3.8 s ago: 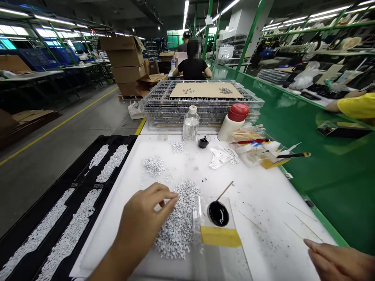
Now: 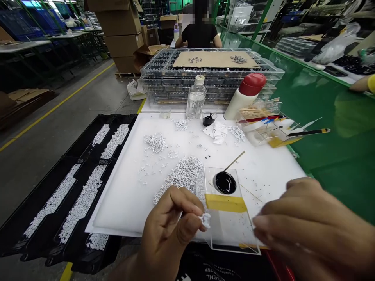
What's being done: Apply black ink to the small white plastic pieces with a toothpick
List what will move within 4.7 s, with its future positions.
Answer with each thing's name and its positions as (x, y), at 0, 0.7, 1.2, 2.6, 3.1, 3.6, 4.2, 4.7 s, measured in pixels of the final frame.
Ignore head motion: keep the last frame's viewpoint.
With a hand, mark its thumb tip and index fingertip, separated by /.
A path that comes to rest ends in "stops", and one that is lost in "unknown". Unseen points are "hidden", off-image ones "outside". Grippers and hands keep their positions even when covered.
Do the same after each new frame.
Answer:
thin wooden toothpick: hidden hidden (274, 207) (266, 208) (264, 211) (261, 210) (261, 209) (262, 198)
small white plastic piece: (204, 221) outside (221, 207) (225, 199) stops
left hand: (198, 212)/(195, 221) outside/(251, 242) (209, 204)/(215, 204) (206, 192)/(217, 197) stops

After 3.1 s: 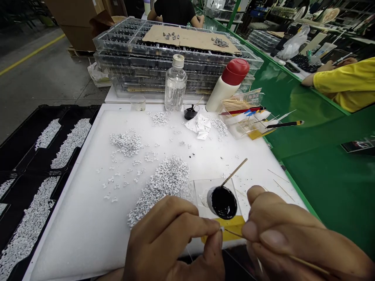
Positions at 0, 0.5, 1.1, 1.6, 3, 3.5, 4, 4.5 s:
thin wooden toothpick: (281, 252) (278, 252) (278, 251) (275, 231) hidden (266, 254) (267, 238) (268, 223)
right hand: (233, 246)/(242, 238) (234, 251)/(242, 241) (229, 264)/(252, 241) (234, 225)/(244, 223) unknown

